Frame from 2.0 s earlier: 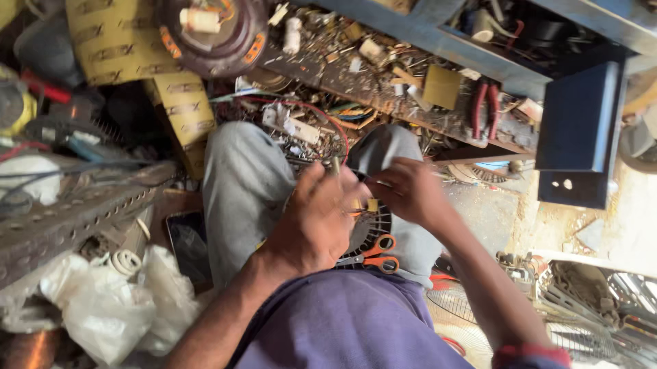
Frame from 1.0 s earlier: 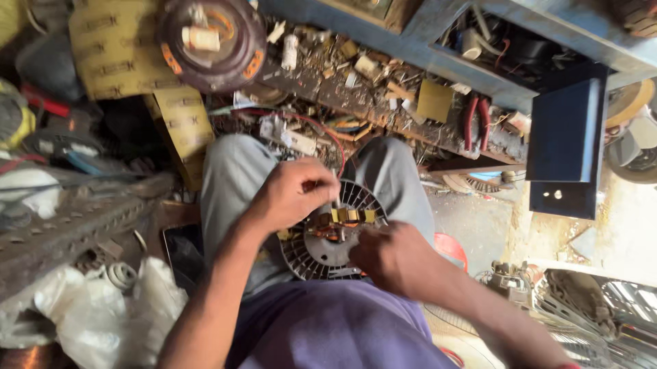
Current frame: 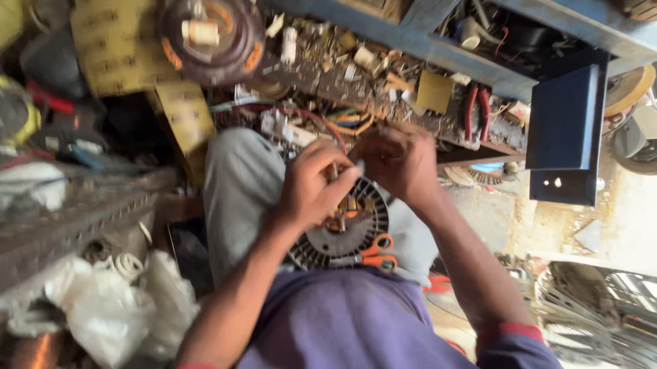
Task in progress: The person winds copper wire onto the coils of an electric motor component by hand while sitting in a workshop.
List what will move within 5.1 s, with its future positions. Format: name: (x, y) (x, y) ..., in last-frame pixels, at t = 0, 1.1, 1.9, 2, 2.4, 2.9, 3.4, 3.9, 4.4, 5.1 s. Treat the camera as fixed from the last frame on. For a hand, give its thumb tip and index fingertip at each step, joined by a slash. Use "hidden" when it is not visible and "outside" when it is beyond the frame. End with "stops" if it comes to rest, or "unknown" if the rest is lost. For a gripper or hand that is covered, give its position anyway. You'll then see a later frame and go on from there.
thin copper wire: (356, 157) (361, 170) (356, 179) (357, 237) (359, 152) (364, 168) (374, 206) (358, 243) (358, 168) (362, 157)
left hand: (355, 181)/(347, 172) (346, 211)/(347, 202) (354, 188)/(349, 181) (339, 185)/(339, 179) (358, 183)/(349, 178) (355, 211)/(356, 204) (349, 231)/(349, 219) (338, 195)/(343, 191) (348, 210)/(344, 208) (358, 186)/(348, 181)
right hand: (366, 167)/(362, 162) (365, 178)/(364, 173) (367, 190)/(367, 187) (367, 229)/(367, 226) (371, 161)/(366, 159) (373, 172)/(370, 167) (377, 213)/(373, 208) (365, 247)/(370, 243) (359, 171)/(355, 163) (365, 165)/(361, 160)

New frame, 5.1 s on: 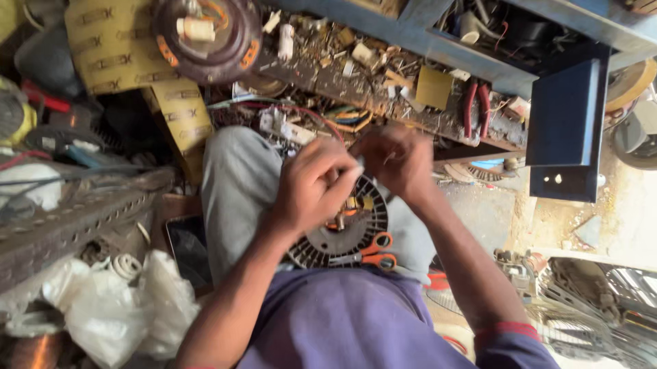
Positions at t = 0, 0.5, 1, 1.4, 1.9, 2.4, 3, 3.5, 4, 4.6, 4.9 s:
thin copper wire: (358, 156) (361, 183) (377, 219) (351, 176) (354, 148) (362, 181) (365, 183) (375, 211) (352, 233) (348, 214) (365, 168)
left hand: (354, 185)/(344, 179) (347, 227)/(351, 221) (343, 204)/(342, 188) (351, 182)/(342, 176) (347, 178)/(346, 173) (351, 219)/(347, 218) (351, 225)/(350, 218) (345, 210)/(348, 203) (339, 198)/(333, 193) (341, 194)/(337, 187) (353, 211)/(351, 207)
right hand: (362, 164)/(358, 158) (365, 191)/(366, 183) (383, 233)/(383, 229) (357, 185)/(356, 185) (362, 161)/(360, 158) (360, 188)/(364, 181) (375, 192)/(372, 184) (384, 223)/(388, 223) (363, 230)/(363, 225) (362, 216)/(361, 213) (372, 174)/(369, 171)

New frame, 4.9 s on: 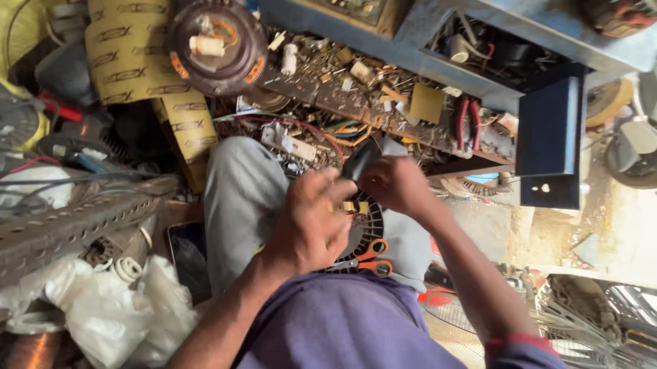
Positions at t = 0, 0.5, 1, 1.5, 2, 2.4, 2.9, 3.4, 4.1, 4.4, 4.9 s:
motor stator with copper coils and shaft: (344, 209) (336, 206) (328, 217) (336, 220) (330, 212) (335, 211) (333, 224) (334, 222) (330, 221) (332, 211) (340, 211)
thin copper wire: (360, 178) (373, 210) (344, 241) (352, 167) (348, 174) (364, 226) (347, 236) (349, 168) (340, 191) (370, 204) (357, 245)
left hand: (348, 218)/(346, 214) (344, 221)/(344, 213) (331, 199)/(331, 196) (348, 187)/(341, 180) (341, 209)/(342, 203) (341, 222)/(340, 219) (337, 201)/(336, 196) (349, 189)/(341, 183) (338, 195)/(334, 190) (345, 233)/(343, 225) (332, 206)/(337, 204)
right hand: (367, 184)/(364, 181) (378, 225)/(376, 222) (358, 250)/(359, 247) (363, 171)/(358, 169) (350, 180)/(347, 174) (369, 234)/(366, 229) (361, 246)/(360, 239) (355, 176)/(354, 169) (350, 199)/(356, 200) (373, 208)/(369, 203) (368, 263)/(368, 260)

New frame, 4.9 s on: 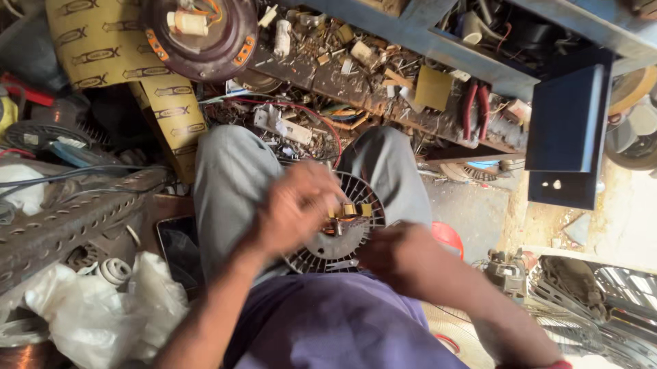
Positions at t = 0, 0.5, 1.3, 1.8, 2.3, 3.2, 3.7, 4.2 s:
thin copper wire: (358, 250) (345, 233) (348, 162) (380, 190) (354, 248) (356, 169) (374, 203) (349, 252)
left hand: (332, 208)/(337, 206) (333, 198)/(337, 192) (347, 204)/(345, 200) (350, 235)/(346, 230) (339, 211)/(333, 194) (345, 205)/(342, 203) (346, 234)/(342, 221) (334, 205)/(338, 201)
right hand: (370, 269)/(370, 266) (355, 247)/(353, 236) (358, 165)/(358, 162) (378, 196)/(381, 191) (366, 247)/(372, 245) (361, 171)/(358, 167) (374, 210)/(374, 206) (362, 255)/(364, 253)

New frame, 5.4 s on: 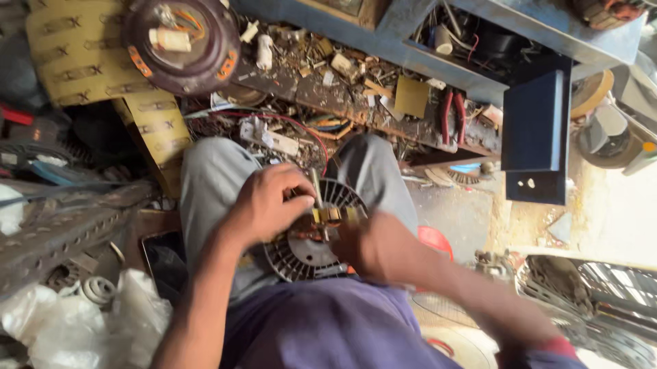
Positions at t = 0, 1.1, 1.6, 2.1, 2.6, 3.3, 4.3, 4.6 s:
motor stator with copper coils and shaft: (322, 218) (330, 222) (330, 214) (337, 214) (328, 217) (330, 224) (335, 213) (330, 220)
thin copper wire: (334, 236) (345, 180) (370, 199) (360, 240) (340, 233) (346, 257) (348, 153) (342, 251)
left hand: (315, 204)/(313, 197) (334, 209)/(336, 203) (348, 235)/(348, 226) (337, 216)/(338, 208) (332, 204)/(327, 197) (329, 212)/(332, 206) (343, 185)/(341, 185) (326, 208)/(326, 206)
right hand: (350, 249)/(354, 245) (348, 183)/(347, 178) (367, 211)/(372, 208) (378, 249)/(371, 248) (352, 229)/(357, 226) (360, 256)/(359, 254) (355, 167)/(354, 160) (355, 240)/(359, 239)

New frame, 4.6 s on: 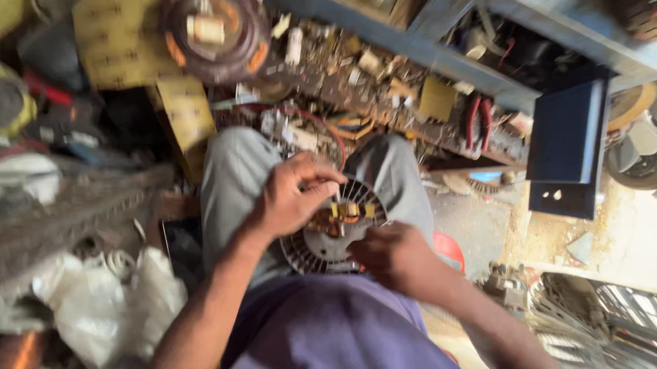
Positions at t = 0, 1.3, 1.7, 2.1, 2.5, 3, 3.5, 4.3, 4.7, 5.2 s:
motor stator with copper coils and shaft: (339, 214) (349, 207) (338, 222) (348, 215) (348, 220) (347, 213) (338, 199) (342, 235) (339, 217) (344, 212)
thin copper wire: (349, 247) (368, 236) (347, 212) (367, 200) (356, 190) (354, 181) (355, 166) (360, 185) (381, 215) (359, 243)
left hand: (336, 202)/(336, 200) (349, 212)/(353, 203) (352, 198)/(348, 189) (349, 237)/(357, 220) (361, 237)/(365, 196) (360, 236)/(365, 224) (332, 196)/(329, 188) (359, 206)/(347, 201) (344, 240)/(353, 228) (345, 207)/(344, 200)
right hand: (363, 237)/(367, 236) (380, 246)/(373, 240) (357, 218)/(362, 223) (368, 207)/(370, 200) (357, 192)/(361, 190) (353, 185)/(358, 184) (353, 166)/(358, 168) (363, 196)/(363, 193) (379, 224)/(379, 219) (371, 257)/(366, 250)

